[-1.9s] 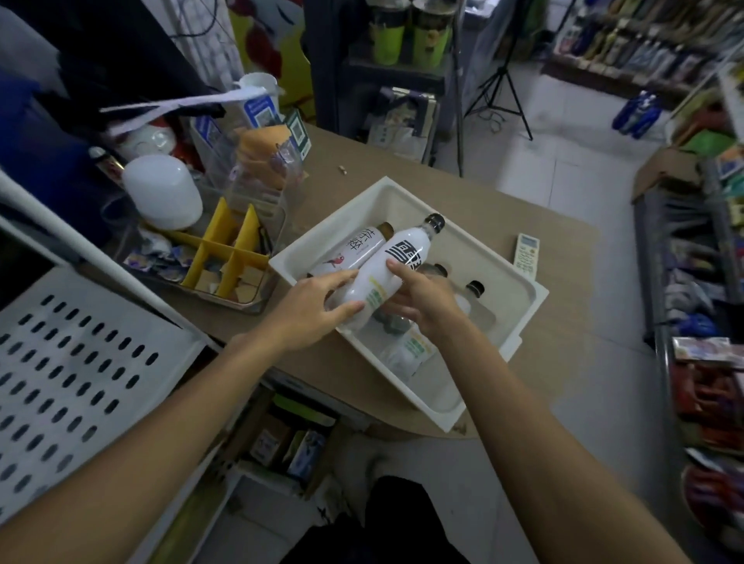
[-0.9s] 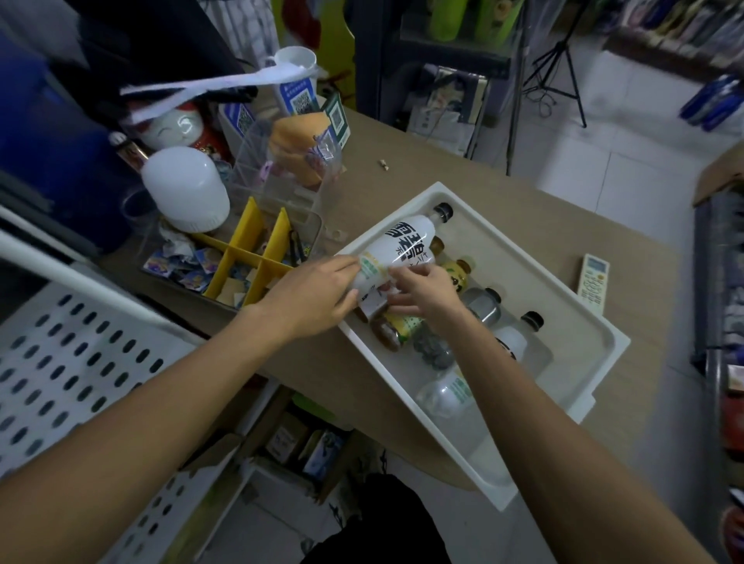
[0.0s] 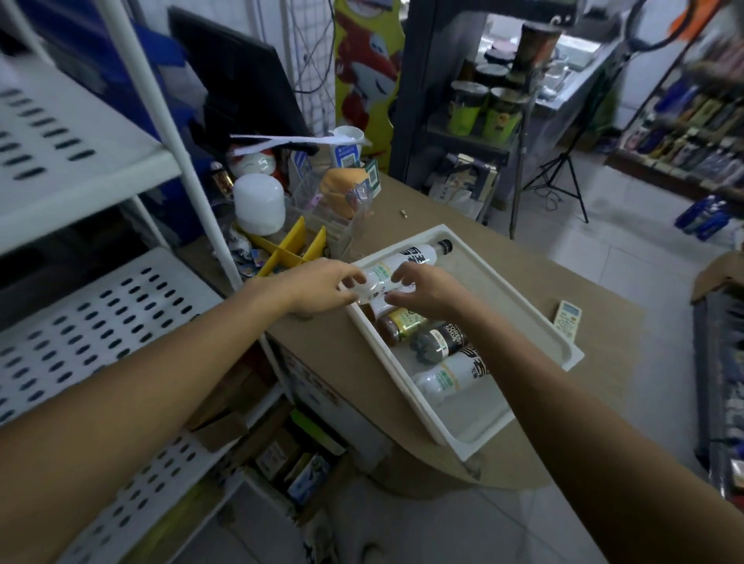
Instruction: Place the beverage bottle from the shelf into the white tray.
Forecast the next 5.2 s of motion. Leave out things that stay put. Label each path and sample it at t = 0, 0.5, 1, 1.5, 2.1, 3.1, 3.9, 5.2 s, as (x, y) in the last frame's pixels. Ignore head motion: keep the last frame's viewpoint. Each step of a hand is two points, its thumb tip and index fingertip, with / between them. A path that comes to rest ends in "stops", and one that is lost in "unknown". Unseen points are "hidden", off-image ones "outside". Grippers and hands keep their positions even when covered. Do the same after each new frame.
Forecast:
yellow-label tea bottle: hidden outside outside outside outside outside outside (423, 298)
left hand: (358, 291)/(366, 277) (212, 317)/(221, 302) outside unknown
right hand: (382, 297)/(389, 281) (264, 312)/(263, 286) outside outside outside outside outside (412, 298)/(414, 301)

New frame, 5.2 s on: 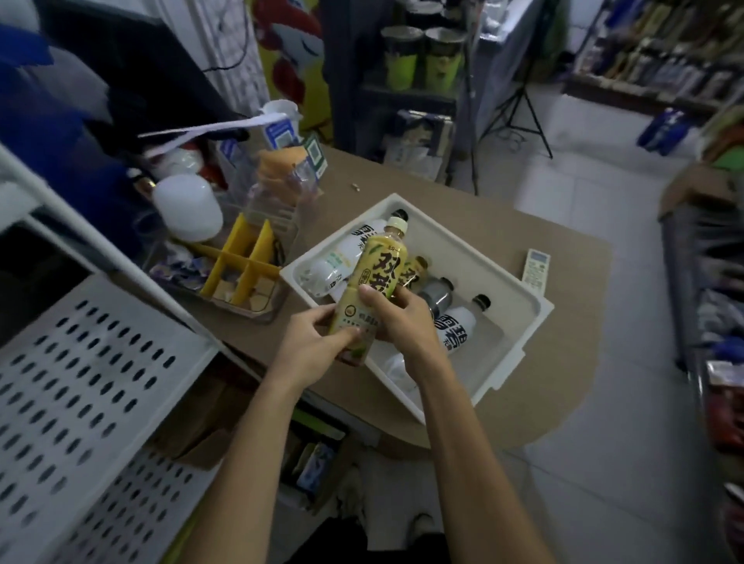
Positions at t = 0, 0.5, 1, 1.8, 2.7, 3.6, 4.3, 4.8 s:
yellow-label tea bottle: (372, 286) (390, 257) (381, 260) (387, 256) stops
left hand: (360, 323)/(350, 301) (354, 293)/(359, 265) (343, 297)/(353, 274) (321, 321)/(323, 290) outside unknown
right hand: (362, 287)/(367, 288) (383, 256)/(385, 266) (374, 255)/(380, 281) (337, 315)/(343, 304) outside unknown

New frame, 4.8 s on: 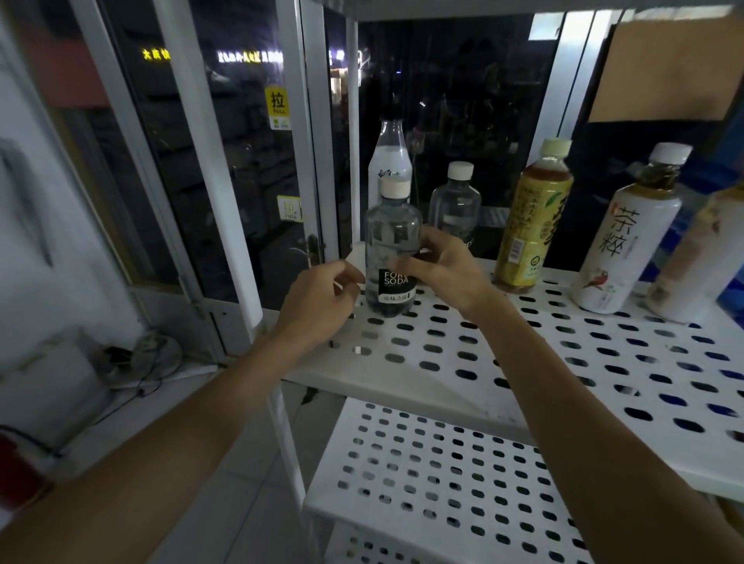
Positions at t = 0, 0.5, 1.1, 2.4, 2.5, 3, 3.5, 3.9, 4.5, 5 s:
clear Forest Soda bottle: (393, 247) (445, 272) outside hidden hidden outside outside outside hidden hidden
left hand: (354, 282)/(367, 279) (432, 307)/(409, 272) (743, 548)/(705, 457) outside outside outside outside outside outside (561, 542)/(565, 517)
right hand: (389, 262)/(394, 240) (437, 275)/(454, 268) outside unknown

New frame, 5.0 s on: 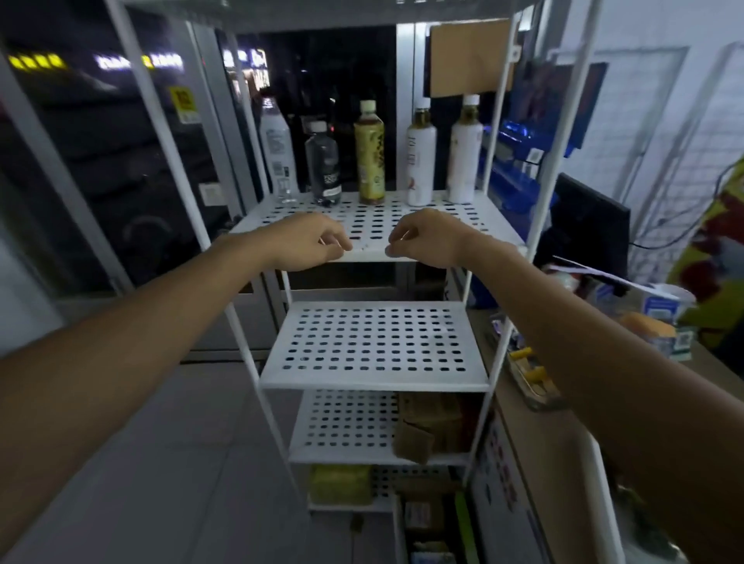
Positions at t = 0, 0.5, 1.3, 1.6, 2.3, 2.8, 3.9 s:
white-label tea bottle with white cap: (464, 154) (464, 154) (464, 154) (464, 150) (452, 159) (467, 190) outside
left hand: (342, 247)/(351, 248) (344, 212)/(353, 213) (424, 196)/(438, 194) (424, 198)/(438, 193) (432, 193)/(435, 191) (466, 250)/(461, 219) (689, 502)/(706, 532)
right hand: (379, 247)/(384, 241) (373, 210)/(381, 209) (455, 158)/(474, 151) (450, 151)/(477, 141) (450, 157)/(465, 150) (461, 194)/(500, 197) (731, 525)/(717, 503)

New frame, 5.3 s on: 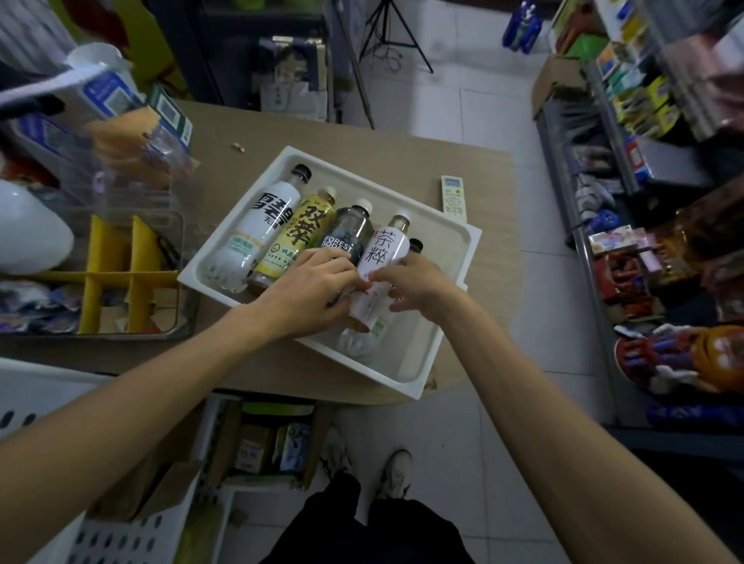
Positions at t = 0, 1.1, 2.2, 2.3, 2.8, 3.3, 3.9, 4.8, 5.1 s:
left hand: (355, 297)/(362, 284) outside unknown
right hand: (370, 277)/(378, 274) (77, 407)/(49, 354) unknown

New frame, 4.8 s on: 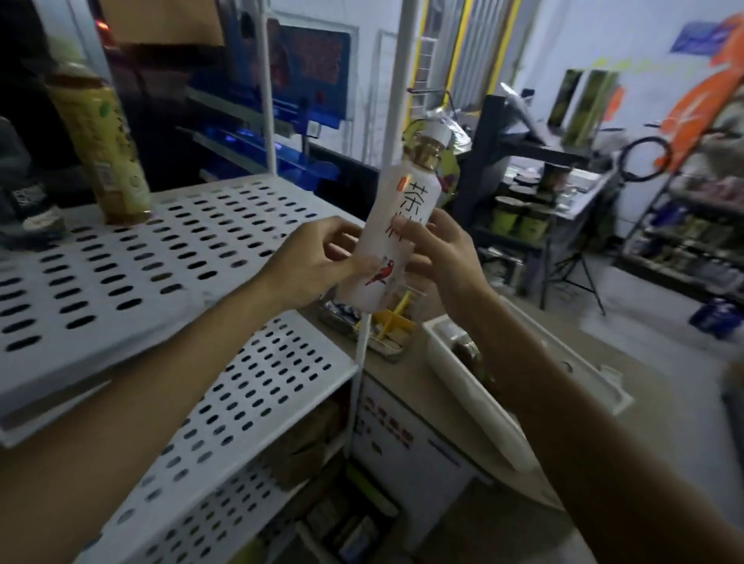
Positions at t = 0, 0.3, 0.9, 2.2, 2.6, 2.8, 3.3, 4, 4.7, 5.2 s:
white-label tea bottle with white cap: (393, 223) (482, 283) (577, 390) (567, 397) (568, 403) (570, 405) (570, 405) (626, 396) hidden hidden
left hand: (384, 259)/(371, 238) (475, 313)/(459, 292) (550, 406)/(532, 380) (542, 424)/(562, 396) (535, 415)/(553, 411) (539, 416)/(552, 413) (530, 405)/(553, 398) (447, 320)/(446, 309) (208, 265)/(222, 248) (82, 252)/(103, 234)
right hand: (394, 224)/(402, 214) (484, 285)/(488, 280) (566, 389)/(564, 380) (565, 399)/(589, 398) (568, 401)/(582, 392) (566, 399)/(583, 389) (562, 391)/(569, 379) (474, 316)/(463, 308) (263, 257)/(248, 239) (177, 230)/(172, 218)

